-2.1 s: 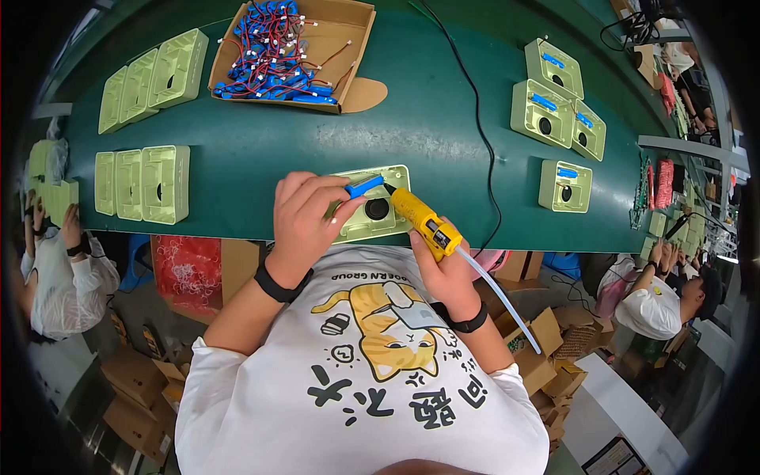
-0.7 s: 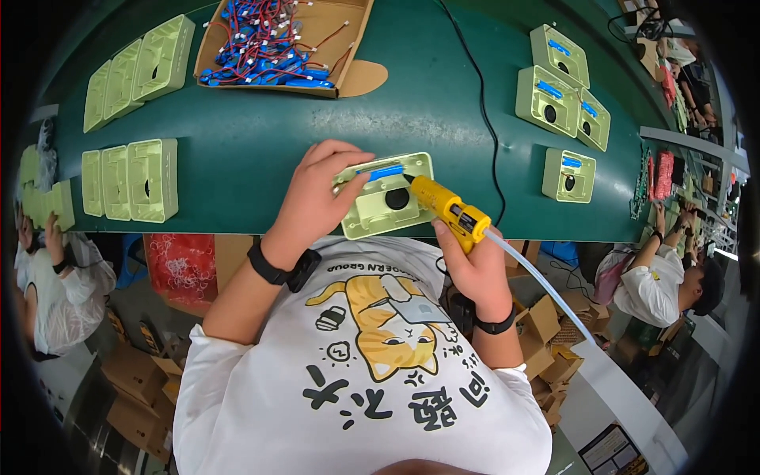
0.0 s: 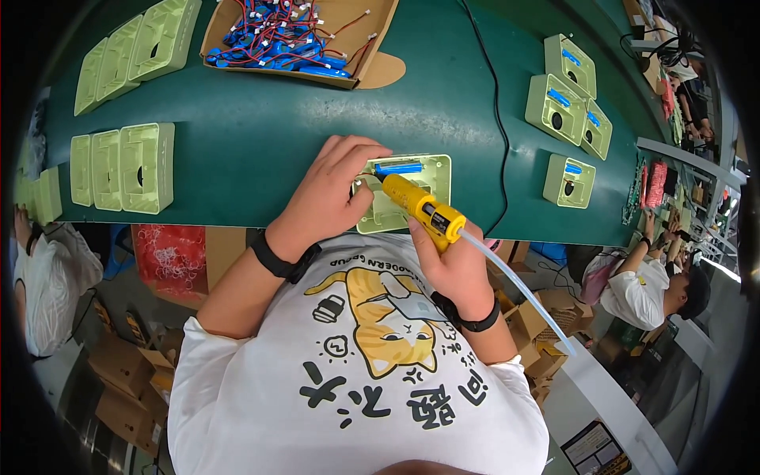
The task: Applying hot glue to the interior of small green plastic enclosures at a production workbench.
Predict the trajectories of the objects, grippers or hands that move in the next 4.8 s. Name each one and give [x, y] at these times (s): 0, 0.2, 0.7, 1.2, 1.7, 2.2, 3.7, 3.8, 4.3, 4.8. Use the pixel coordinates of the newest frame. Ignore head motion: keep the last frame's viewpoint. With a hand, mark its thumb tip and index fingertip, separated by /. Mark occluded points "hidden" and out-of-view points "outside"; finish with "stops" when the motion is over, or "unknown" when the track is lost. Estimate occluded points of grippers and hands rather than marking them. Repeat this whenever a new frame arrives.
yellow hot glue gun: [423, 209] [426, 213] [436, 211] [489, 227] [531, 247] [481, 181] [483, 180] [484, 178] [462, 201] [393, 191]
green plastic enclosure: [403, 194] [402, 194] [403, 193] [435, 172] [569, 178] stops
green plastic enclosure: [106, 170] [106, 170] [106, 170] [106, 170] [106, 170] [104, 168] [379, 205] stops
green plastic enclosure: [146, 167] [146, 167] [146, 167] [146, 167] [146, 167] [152, 161] [377, 125] stops
blue battery with wires: [399, 169] [399, 169] [398, 169] [439, 152] [573, 167] stops
left hand: [355, 184]/[386, 154] [356, 184]/[386, 155] [358, 183]/[381, 149] [393, 167]/[414, 129] [498, 160]/[529, 138] [135, 167]/[112, 157] [361, 158]/[345, 149] [358, 116]/[348, 108] [313, 28]/[310, 21] [221, 45]/[222, 43]
right hand: [412, 228]/[417, 220] [415, 228]/[421, 223] [421, 228]/[427, 221] [471, 244]/[456, 224] [517, 263]/[504, 246] [473, 195]/[460, 184] [478, 192]/[459, 179] [479, 192]/[460, 178] [449, 214]/[438, 205] [386, 213]/[398, 209]

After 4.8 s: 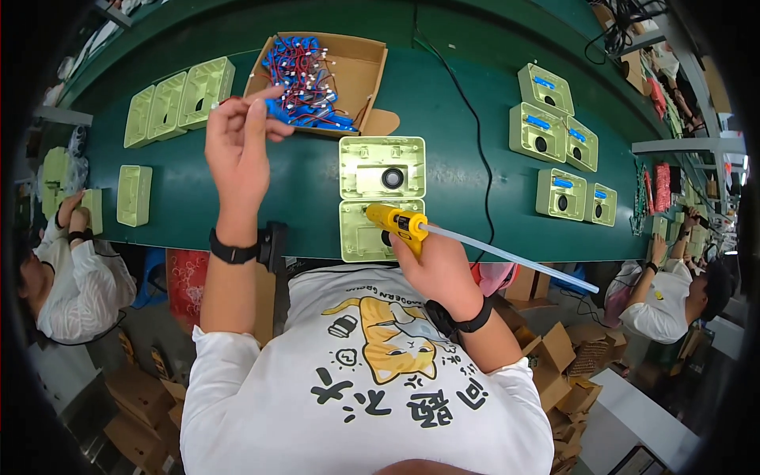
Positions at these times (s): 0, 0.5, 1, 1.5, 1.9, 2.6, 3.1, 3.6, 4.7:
yellow hot glue gun: [399, 223] [439, 237] [431, 249] [436, 251] [438, 253] [427, 253] [435, 254] [446, 252] [434, 249]
green plastic enclosure: [378, 232] [378, 232] [378, 232] [378, 232] [378, 232] [384, 231] [383, 238] [401, 233] [409, 234]
blue battery with wires: [277, 110] [276, 180] [388, 214] [389, 214] [390, 213] [381, 212] [381, 220] [398, 213] [408, 215]
left hand: [258, 106]/[258, 105] [268, 182]/[262, 170] [385, 229]/[384, 217] [377, 229]/[375, 220] [373, 233]/[376, 224] [360, 263]/[374, 220] [367, 272]/[371, 227] [378, 265]/[389, 222] [386, 266]/[379, 230]
right hand: [393, 241]/[405, 239] [428, 254]/[431, 245] [424, 266]/[432, 266] [427, 267]/[433, 268] [428, 268]/[434, 267] [415, 271]/[425, 270] [425, 270]/[427, 269] [435, 269]/[441, 267] [421, 270]/[419, 265]

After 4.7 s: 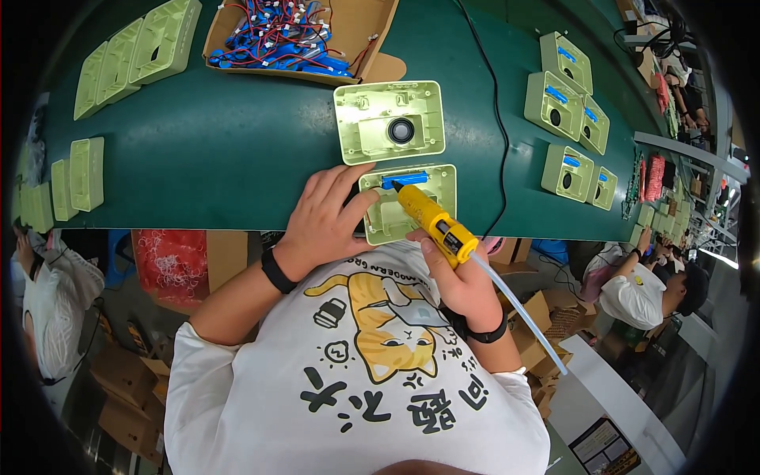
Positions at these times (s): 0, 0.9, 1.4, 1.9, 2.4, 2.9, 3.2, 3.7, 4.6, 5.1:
yellow hot glue gun: [436, 223] [432, 229] [433, 228] [430, 228] [437, 230] [436, 225] [436, 224] [443, 228] [511, 257] [537, 250]
green plastic enclosure: [408, 204] [405, 209] [404, 208] [404, 209] [402, 208] [403, 209] [403, 210] [402, 209] [480, 193] [589, 182]
blue battery with wires: [405, 179] [401, 182] [400, 183] [400, 182] [399, 184] [400, 184] [401, 185] [397, 184] [480, 176] [594, 174]
right hand: [421, 247]/[418, 240] [415, 244]/[420, 238] [416, 243]/[422, 237] [414, 242]/[420, 235] [424, 253]/[417, 245] [420, 244]/[417, 238] [422, 242]/[421, 238] [428, 245]/[428, 238] [505, 281]/[479, 271] [530, 264]/[510, 256]

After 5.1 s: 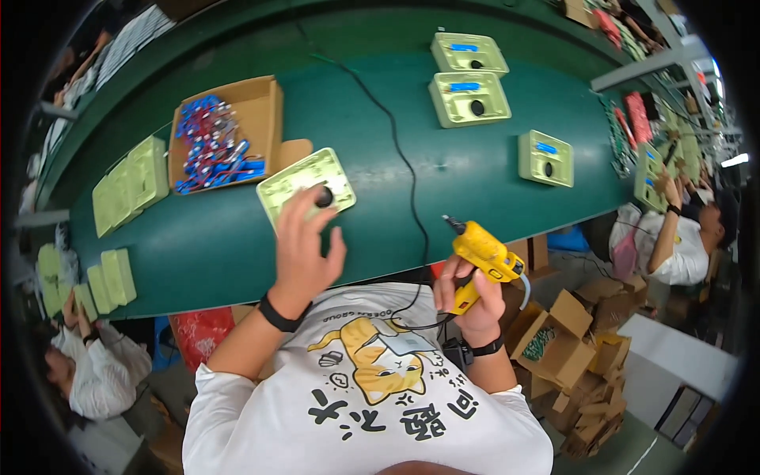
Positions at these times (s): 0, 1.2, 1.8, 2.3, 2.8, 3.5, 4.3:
yellow hot glue gun: [484, 256] [335, 214] [360, 230] [357, 233] [367, 230] [364, 226] [359, 232]
green plastic enclosure: [306, 190] [318, 231] [318, 230] [320, 230] [320, 230] [307, 231] [307, 231]
left hand: [336, 231]/[336, 208] [314, 265]/[300, 256] [313, 265]/[299, 257] [312, 265]/[299, 258] [312, 265]/[300, 257] [252, 187]/[248, 178] [247, 169]/[242, 149]
right hand: [479, 273]/[458, 271] [331, 234]/[334, 241] [354, 252]/[361, 248] [349, 254]/[360, 251] [358, 249]/[365, 251] [356, 245]/[365, 250] [352, 252]/[356, 245]

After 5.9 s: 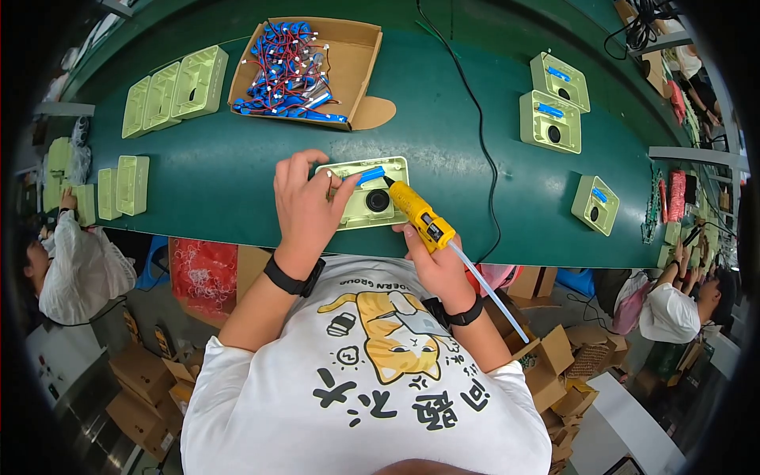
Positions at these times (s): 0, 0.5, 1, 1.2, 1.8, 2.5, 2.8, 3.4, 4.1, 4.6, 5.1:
yellow hot glue gun: [420, 215] [415, 211] [419, 216] [421, 216] [423, 227] [384, 216] [383, 217] [388, 216] [431, 228] [511, 270] [502, 256]
green plastic enclosure: [363, 194] [364, 195] [365, 201] [365, 201] [367, 204] [371, 205] [371, 204] [371, 205] [390, 202] [507, 189] [542, 179]
blue battery with wires: [369, 175] [361, 174] [358, 179] [359, 180] [362, 182] [365, 182] [365, 182] [364, 182] [392, 183] [507, 173] [540, 163]
left hand: [354, 177]/[333, 183] [352, 182]/[351, 160] [351, 195]/[361, 169] [351, 195]/[362, 168] [345, 192]/[356, 169] [334, 201]/[358, 171] [333, 201]/[357, 172] [334, 201]/[357, 171] [349, 204]/[365, 170] [482, 166]/[493, 145] [502, 177]/[520, 152]
right hand: [405, 229]/[399, 223] [401, 226]/[404, 229] [404, 229]/[400, 226] [406, 232]/[402, 231] [407, 246]/[404, 242] [371, 236]/[381, 240] [367, 236]/[377, 241] [374, 234]/[386, 238] [422, 246]/[399, 229] [511, 294]/[488, 289] [504, 280]/[481, 281]

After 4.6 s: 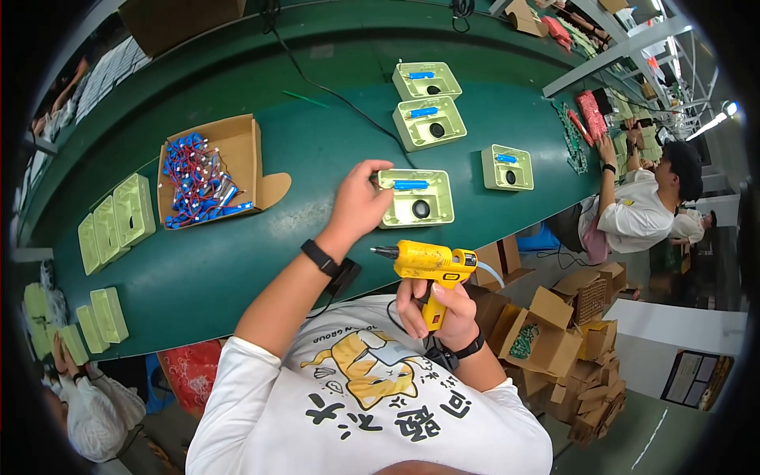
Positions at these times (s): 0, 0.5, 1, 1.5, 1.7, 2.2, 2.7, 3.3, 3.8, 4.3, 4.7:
yellow hot glue gun: [432, 266] [418, 259] [405, 221] [377, 216] [374, 214] [374, 214] [418, 235] [358, 263] [347, 261] [381, 267] [369, 279]
green plastic enclosure: [416, 198] [443, 174] [466, 159] stops
green plastic enclosure: [109, 315] [109, 315] [109, 315] [119, 305] [137, 287] [213, 258] [292, 225] stops
green plastic enclosure: [90, 329] [90, 329] [90, 329] [97, 323] [122, 319] [221, 321] [325, 275] stops
blue battery with wires: [410, 185] [434, 162] [462, 148] stops
pair of blue and silver batteries: hidden hidden hidden hidden hidden hidden hidden hidden [184, 164] [223, 253] [246, 255]
left hand: [383, 191]/[386, 168] [406, 191]/[411, 162] [152, 273]/[136, 267] [111, 317]/[98, 310] [128, 314]/[121, 297] [209, 294]/[205, 296] [247, 190]/[243, 190] [234, 173]/[234, 168] [176, 157]/[170, 145] [220, 247]/[215, 234] [244, 263]/[247, 236]
right hand: [442, 286]/[419, 291] [430, 277]/[410, 288] [403, 232]/[390, 233] [371, 230]/[363, 229] [369, 227]/[361, 228] [370, 228]/[360, 229] [415, 248]/[402, 247] [353, 283]/[355, 275] [343, 277]/[354, 281] [372, 283]/[377, 278] [368, 299]/[380, 294]

